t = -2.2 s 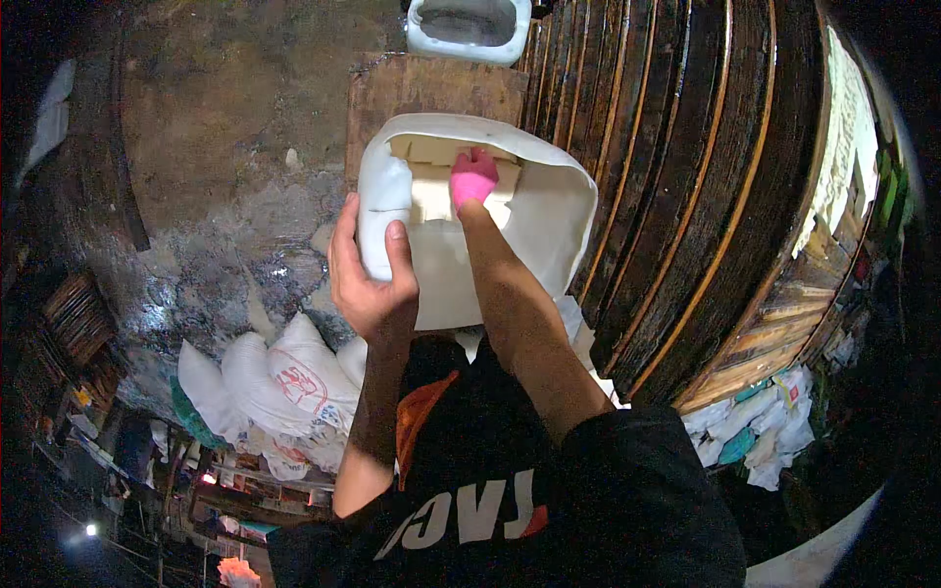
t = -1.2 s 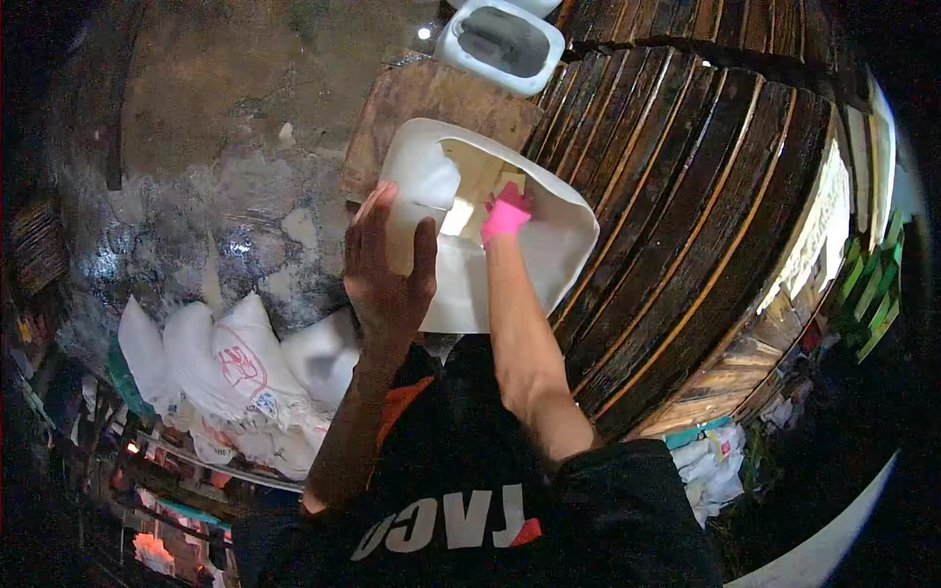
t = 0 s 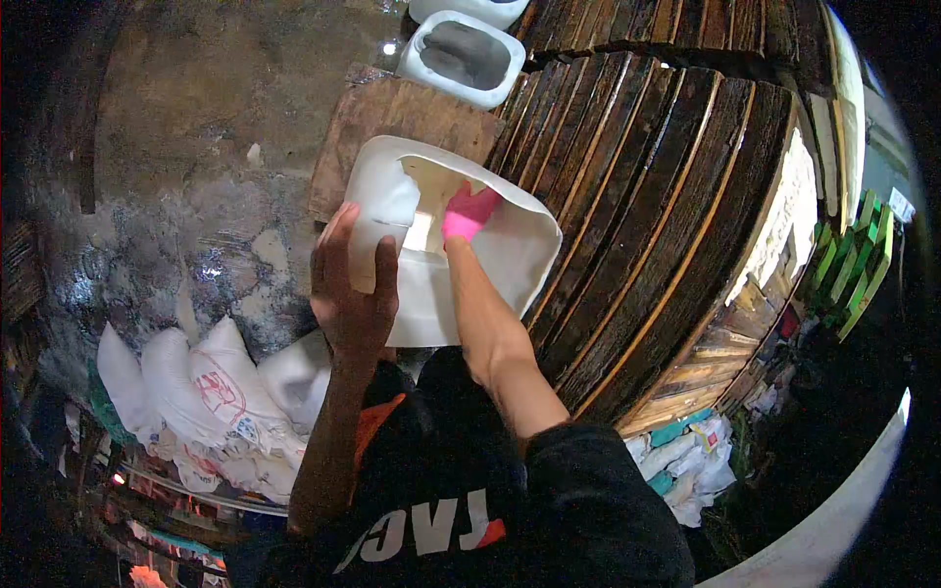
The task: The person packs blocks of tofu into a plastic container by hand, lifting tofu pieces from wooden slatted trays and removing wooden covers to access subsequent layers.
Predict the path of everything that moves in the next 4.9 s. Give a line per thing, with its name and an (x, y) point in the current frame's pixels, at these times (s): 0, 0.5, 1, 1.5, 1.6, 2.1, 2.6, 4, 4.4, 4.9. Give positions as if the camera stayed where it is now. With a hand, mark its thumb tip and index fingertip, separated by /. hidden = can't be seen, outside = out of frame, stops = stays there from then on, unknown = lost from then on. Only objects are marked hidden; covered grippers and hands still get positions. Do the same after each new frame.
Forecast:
small tofu piece: hidden hidden hidden (814, 274) (814, 274) (815, 280) (806, 322) (457, 400) hidden hidden
left hand: (387, 238)/(356, 208) (386, 241)/(355, 214) (385, 240)/(356, 209) (388, 253)/(355, 216) (393, 263)/(360, 224) (333, 382)/(310, 368) (364, 403)/(355, 400) (397, 440)/(414, 378) (324, 438)/(321, 408) (322, 415)/(322, 386)
right hand: (459, 181)/(492, 176) (462, 215)/(460, 217) (474, 188)/(469, 187) (543, 325)/(518, 306) (743, 383)/(736, 360) (788, 280)/(809, 249) (806, 322)/(806, 289) (459, 375)/(447, 349) (442, 208)/(450, 183) (544, 326)/(555, 311)

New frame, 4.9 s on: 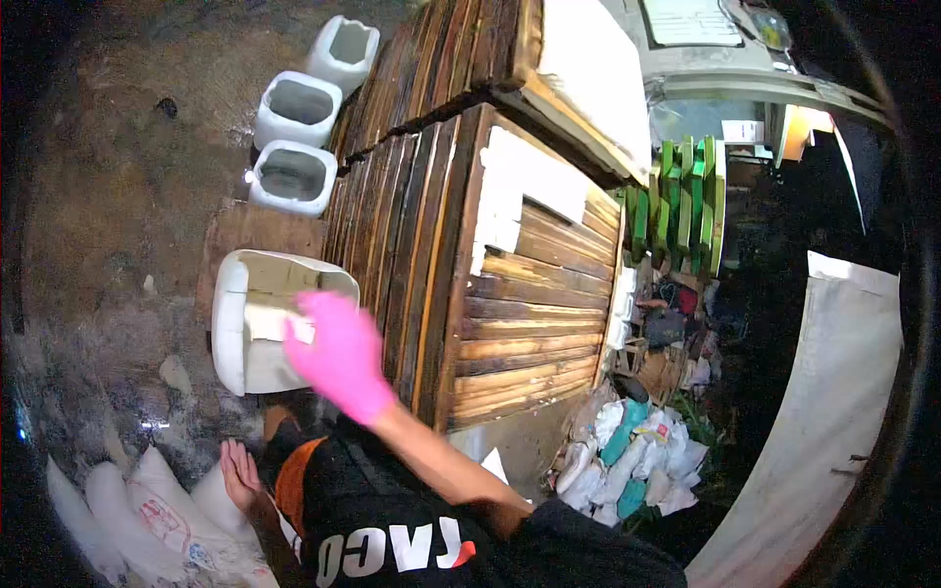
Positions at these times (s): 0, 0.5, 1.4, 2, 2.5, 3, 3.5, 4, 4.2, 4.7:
small tofu block: (501, 232) (506, 202) (291, 335) hidden hidden hidden hidden hidden hidden hidden
white tofu slab: (560, 190) (560, 190) (560, 190) (560, 190) (560, 190) (562, 185) (581, 264) (320, 316) (275, 345) hidden
left hand: (226, 462)/(223, 442) (231, 460)/(230, 439) (219, 478)/(219, 463) (230, 497)/(230, 483) (259, 472)/(260, 463) (310, 496)/(314, 493) (279, 491)/(271, 483) (204, 318)/(203, 310) stops
right hand: (302, 310)/(313, 304) (503, 198)/(528, 203) (285, 315)/(294, 305) (303, 303)/(306, 285) (600, 207)/(592, 198) (595, 176)/(572, 167) (584, 275)/(581, 243) (327, 271)/(298, 303) (255, 309)/(262, 308) (223, 291)/(224, 300)

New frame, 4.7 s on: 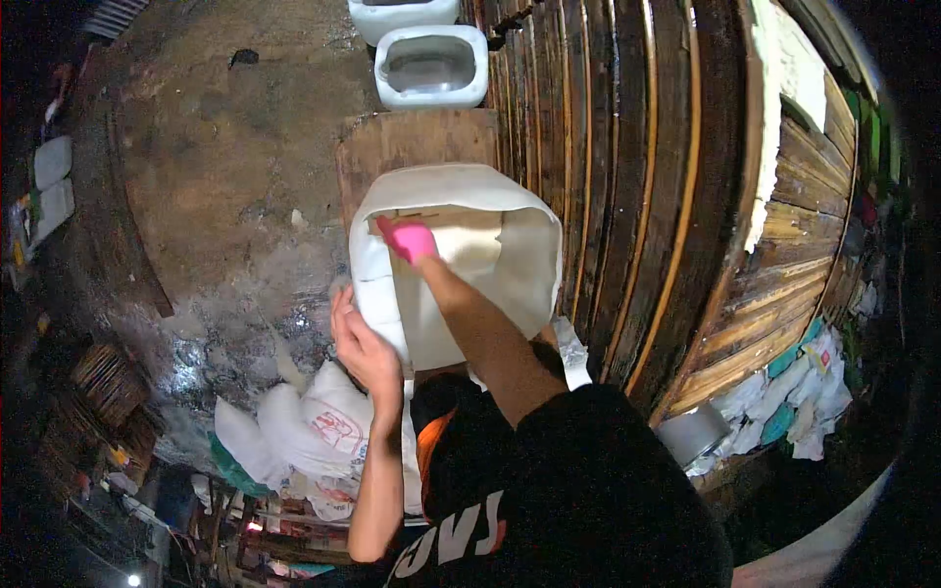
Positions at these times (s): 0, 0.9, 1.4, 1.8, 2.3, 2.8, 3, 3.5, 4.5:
scored tofu slab: (803, 76) (803, 76) (803, 76) (799, 70) (855, 151) (845, 333) (844, 352) (840, 372) (827, 386)
narrow tofu offcuts: hidden hidden (852, 79) (855, 94) (858, 111) (849, 338) (847, 356) (837, 379) (829, 371)
left hand: (347, 311)/(351, 291) (345, 312)/(348, 295) (438, 304)/(369, 267) unknown
right hand: (373, 229)/(379, 233) (393, 241)/(388, 227) (874, 214)/(854, 170) (815, 59)/(788, 36) (870, 137)/(839, 95) (869, 304)/(861, 293) (870, 325)/(861, 313) (862, 346)/(863, 355) (854, 363)/(848, 354)

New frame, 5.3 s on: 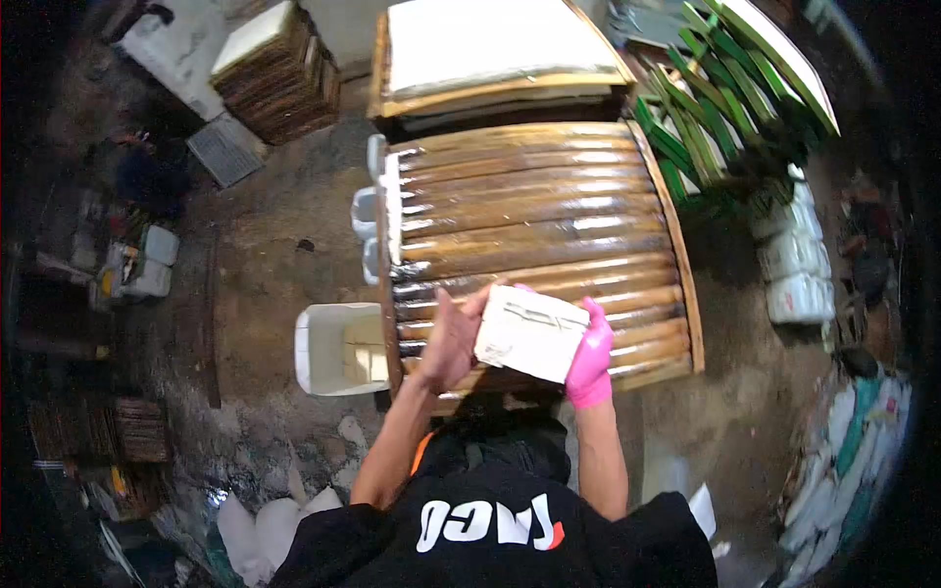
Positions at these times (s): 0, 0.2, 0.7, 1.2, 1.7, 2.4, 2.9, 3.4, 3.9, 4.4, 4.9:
scored tofu slab: (538, 335) (545, 338) (582, 339) (555, 343) (335, 349) hidden hidden hidden hidden hidden hidden
narrow tofu offcuts: (493, 323) (495, 325) (477, 318) (463, 284) (466, 274) (466, 274) (466, 274) (453, 264) (301, 278) (347, 298) (356, 297)
left hand: (443, 285)/(508, 284) (447, 290)/(504, 289) (466, 296)/(484, 291) (415, 269)/(451, 259) (285, 343)/(287, 330) (294, 344)/(298, 343) (288, 345)/(284, 342) (317, 413)/(311, 407) (384, 504)/(385, 502) (390, 528)/(395, 528) (343, 415)/(357, 414)
right hand: (589, 299)/(526, 293) (590, 295)/(527, 292) (617, 298)/(554, 292) (607, 310)/(558, 309) (351, 353)/(363, 336) (354, 326)/(355, 327) (333, 335)/(340, 338) (422, 272)/(432, 246) (275, 287)/(285, 283) (334, 310)/(336, 299) (400, 188)/(409, 176)

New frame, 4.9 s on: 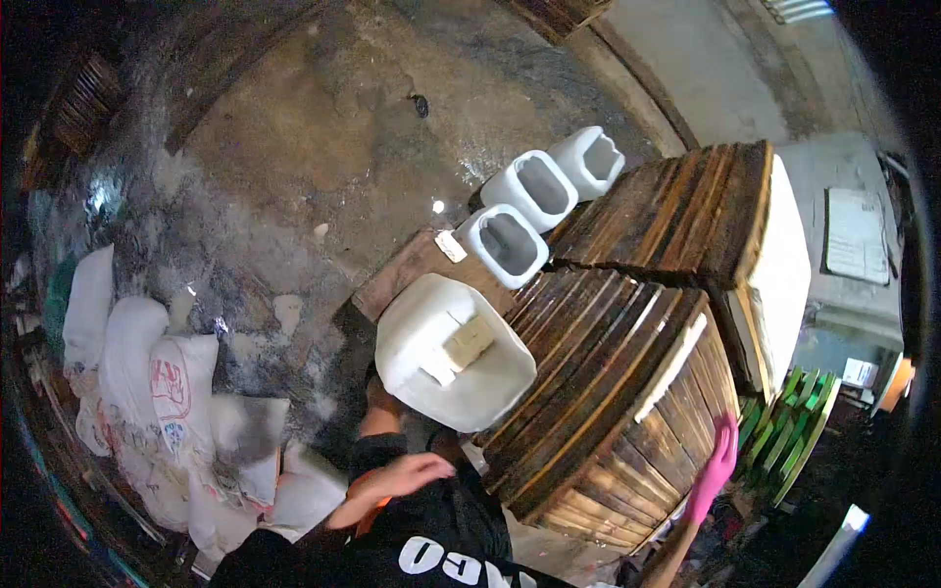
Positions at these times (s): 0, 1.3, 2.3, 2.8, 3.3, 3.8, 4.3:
wooden slatted tray: (654, 441) (633, 450) (375, 215) (384, 246) (423, 216) stops
white tofu block: hidden hidden hidden hidden (638, 537) (624, 525) (627, 529)
left hand: (442, 471)/(449, 470) (557, 571)/(559, 554) (309, 515)/(314, 511) (293, 496)/(299, 494) (499, 471)/(503, 449) (611, 549)/(640, 521) (616, 548)/(644, 524)
right hand: (722, 431)/(723, 414) (685, 536)/(675, 528) (345, 237)/(375, 239) (357, 275)/(365, 276) (639, 541)/(650, 533) (641, 535)/(644, 524) (650, 529)/(644, 520)

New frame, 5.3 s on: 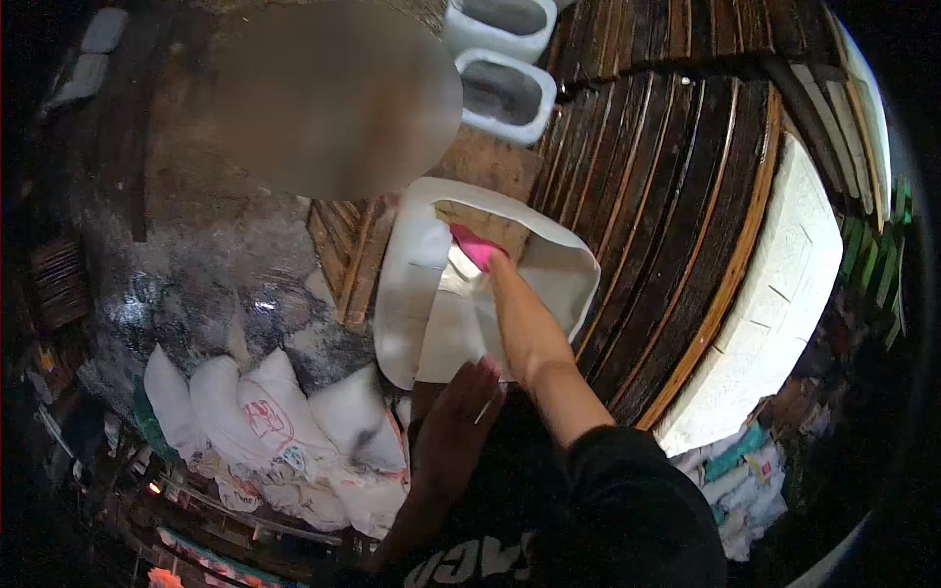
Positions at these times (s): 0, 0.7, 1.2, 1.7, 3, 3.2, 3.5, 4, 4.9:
white tofu block: (736, 432) (736, 432) (720, 402) (725, 400) (501, 286) hidden hidden hidden hidden
left hand: (458, 393)/(474, 365) (473, 486)/(452, 449) (715, 462)/(750, 427) (722, 457)/(754, 420) (404, 406)/(419, 372) (409, 411)/(416, 378) (390, 430)/(403, 398) (386, 436)/(395, 403) (395, 443)/(396, 415)
right hand: (457, 232)/(461, 230) (569, 417)/(559, 389) (752, 424)/(751, 404) (762, 398)/(751, 388) (485, 243)/(497, 249) (491, 247)/(498, 252) (502, 259)/(507, 259) (485, 260)/(488, 263) (445, 248)/(449, 238)

